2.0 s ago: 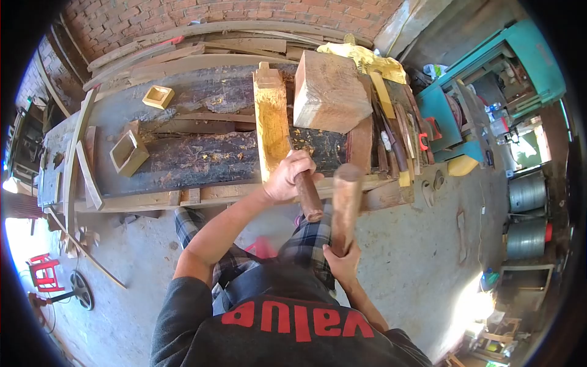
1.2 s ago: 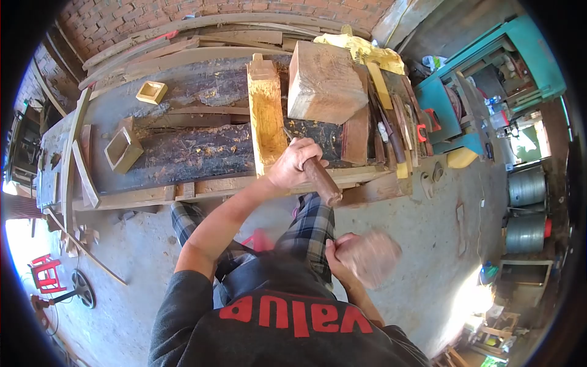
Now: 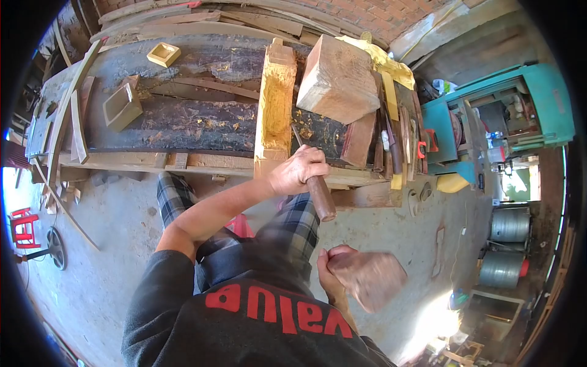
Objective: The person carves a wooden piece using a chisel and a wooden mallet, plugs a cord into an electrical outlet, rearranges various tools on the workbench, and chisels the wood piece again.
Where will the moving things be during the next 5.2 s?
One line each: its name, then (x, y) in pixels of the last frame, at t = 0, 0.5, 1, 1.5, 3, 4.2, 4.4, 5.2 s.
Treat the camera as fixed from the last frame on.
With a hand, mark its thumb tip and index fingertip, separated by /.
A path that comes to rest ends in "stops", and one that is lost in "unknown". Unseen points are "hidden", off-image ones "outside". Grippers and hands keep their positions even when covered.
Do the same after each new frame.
wooden-handled chisel: (314, 178) (313, 179) (310, 173) (308, 174) (300, 172) (297, 172) (293, 173) (300, 173)
wooden club mallet: (365, 276) (372, 252) (375, 276) (370, 279) (360, 235) (366, 287) (323, 213) (354, 214)
left hand: (320, 186)/(324, 176) (318, 187)/(324, 176) (317, 179)/(321, 172) (316, 179)/(319, 172) (309, 179)/(309, 170) (305, 180)/(305, 168) (303, 180)/(304, 172) (310, 180)/(310, 169)
right hand: (321, 252)/(328, 256) (325, 248)/(334, 250) (323, 253)/(328, 254) (320, 243)/(330, 248) (313, 244)/(324, 239) (314, 255)/(321, 248) (307, 236)/(313, 246) (312, 238)/(327, 231)

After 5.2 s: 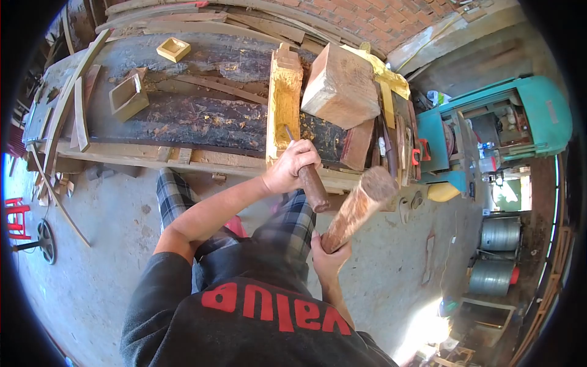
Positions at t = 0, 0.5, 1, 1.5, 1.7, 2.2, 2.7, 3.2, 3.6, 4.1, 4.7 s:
wooden-handled chisel: (306, 171) (298, 165) (298, 163) (296, 159) (295, 154) (297, 167) (299, 153) stops
wooden club mallet: (355, 213) (326, 204) (349, 219) (318, 200) (361, 235) (381, 264) (331, 194) (332, 196) (350, 188) (364, 223) (336, 200)
left hand: (316, 178)/(316, 167) (308, 171)/(308, 161) (311, 166)/(305, 160) (308, 159)/(304, 153) (308, 155)/(303, 149) (304, 174)/(304, 165) (306, 158)/(307, 150) (303, 156)/(306, 149) stops
right hand: (315, 234)/(329, 229) (302, 230)/(319, 223) (305, 241)/(318, 237) (293, 226)/(314, 219) (295, 237)/(321, 225) (310, 250)/(330, 236) (304, 227)/(322, 215) (303, 232)/(320, 223) (316, 224)/(332, 215) (317, 228)/(329, 225) (308, 225)/(326, 221)

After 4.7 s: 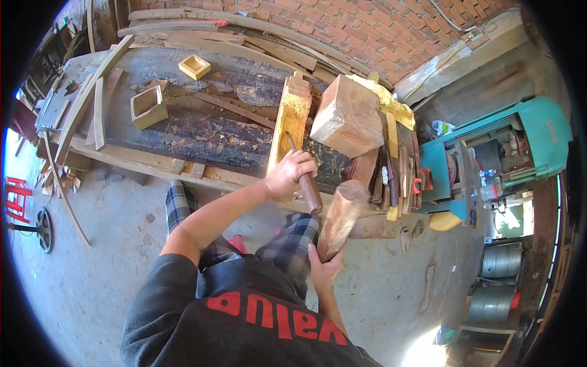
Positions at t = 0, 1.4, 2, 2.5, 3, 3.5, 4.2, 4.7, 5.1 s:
wooden-handled chisel: (304, 176) (313, 147) (311, 148) (306, 203) (308, 202) (319, 176) (301, 193) (302, 193) (296, 181)
wooden club mallet: (338, 223) (352, 212) (365, 174) (334, 242) (358, 283) (355, 245) (332, 240) (343, 246) (330, 224)
left hand: (308, 180)/(311, 175) (329, 158)/(316, 153) (321, 157)/(324, 152) (319, 208)/(313, 200) (323, 207)/(314, 199) (331, 175)/(323, 168) (315, 198)/(310, 191) (315, 197)/(311, 189) (312, 184)/(306, 176)
right hand: (311, 245)/(327, 242) (329, 252)/(338, 236) (343, 239)/(368, 220) (311, 267)/(328, 258) (304, 277)/(319, 270) (311, 265)/(323, 266) (306, 259)/(320, 256) (307, 261)/(320, 256) (302, 250)/(314, 248)

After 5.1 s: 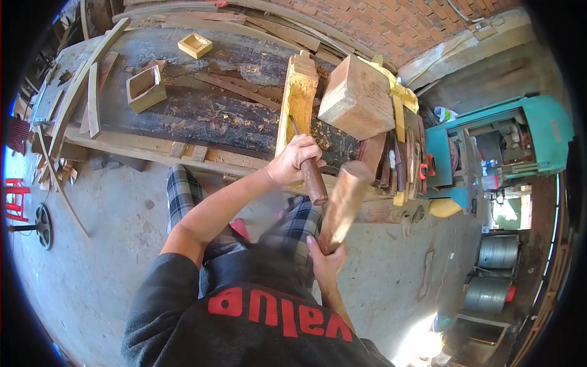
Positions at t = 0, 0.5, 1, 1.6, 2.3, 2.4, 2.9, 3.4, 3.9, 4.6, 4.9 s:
wooden-handled chisel: (307, 163) (311, 169) (308, 172) (308, 173) (313, 177) (312, 177) (311, 177) (311, 179) (323, 126) (314, 181) (313, 184)
wooden club mallet: (342, 209) (364, 220) (341, 220) (332, 219) (345, 220) (360, 234) (342, 224) (347, 253) (362, 220) (352, 235) (334, 227)
left hand: (324, 167)/(318, 158) (324, 175)/(319, 166) (324, 176)/(316, 170) (322, 178)/(317, 170) (325, 180)/(320, 173) (330, 178)/(323, 172) (327, 179)/(319, 170) (323, 185)/(318, 177) (332, 141)/(336, 129) (331, 185)/(322, 177) (327, 189)/(320, 181)
right hand: (313, 236)/(324, 234) (324, 239)/(337, 238) (313, 246)/(327, 241) (306, 242)/(319, 242) (313, 242)/(325, 239) (319, 248)/(331, 244) (313, 247)/(323, 243) (305, 246)/(317, 242) (324, 242)/(331, 245) (323, 247)/(333, 246) (309, 250)/(321, 246)

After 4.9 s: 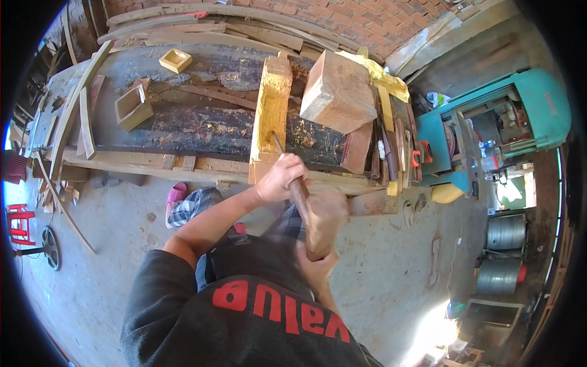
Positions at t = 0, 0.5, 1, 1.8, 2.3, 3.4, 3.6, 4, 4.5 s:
wooden-handled chisel: (295, 182) (310, 164) (288, 167) (297, 183) (296, 177) (309, 163) (300, 175) (293, 177) (297, 187)
wooden club mallet: (323, 223) (363, 234) (331, 223) (343, 230) (320, 224) (343, 233) (354, 256) (338, 274) (324, 226)
left hand: (310, 186)/(301, 178) (323, 169)/(313, 157) (305, 167)/(294, 159) (299, 190)/(304, 180) (313, 184)/(301, 173) (313, 168)/(309, 157) (315, 184)/(303, 169) (306, 186)/(299, 173) (310, 195)/(303, 182)
right hand: (300, 247)/(312, 243) (317, 246)/(326, 249) (305, 240)/(313, 244) (305, 249)/(317, 246) (300, 246)/(312, 245) (305, 254)/(315, 250) (306, 255)/(317, 257) (301, 249)/(316, 245) (302, 245)/(315, 241)

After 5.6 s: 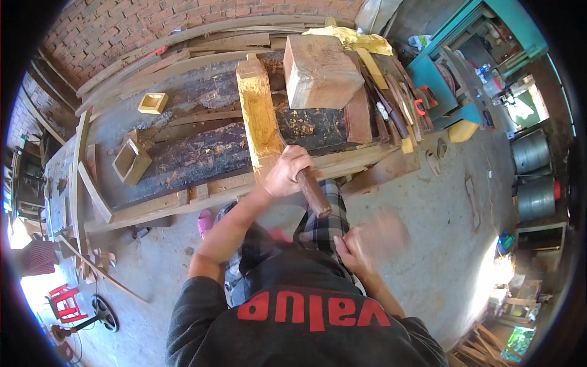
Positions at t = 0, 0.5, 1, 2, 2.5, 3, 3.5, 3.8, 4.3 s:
wooden-handled chisel: (304, 175) (304, 124) (297, 162) (293, 160) (294, 162) (269, 132) (288, 171) (291, 176) (293, 173)
wooden club mallet: (374, 240) (363, 204) (392, 247) (366, 251) (336, 191) (356, 200) (335, 210) (336, 208) (353, 227)
left hand: (320, 179)/(308, 169) (311, 130)/(307, 125) (314, 164)/(298, 153) (311, 164)/(296, 155) (310, 165)/(296, 155) (293, 129)/(276, 127) (306, 173)/(293, 164) (308, 178)/(294, 171) (308, 174)/(298, 166)
right hand: (335, 236)/(353, 224) (338, 236)/(355, 221) (330, 243)/(341, 229) (327, 237)/(336, 231) (322, 225)/(339, 210) (330, 234)/(347, 224) (317, 240)/(338, 221) (320, 238)/(336, 224) (323, 236)/(337, 223)

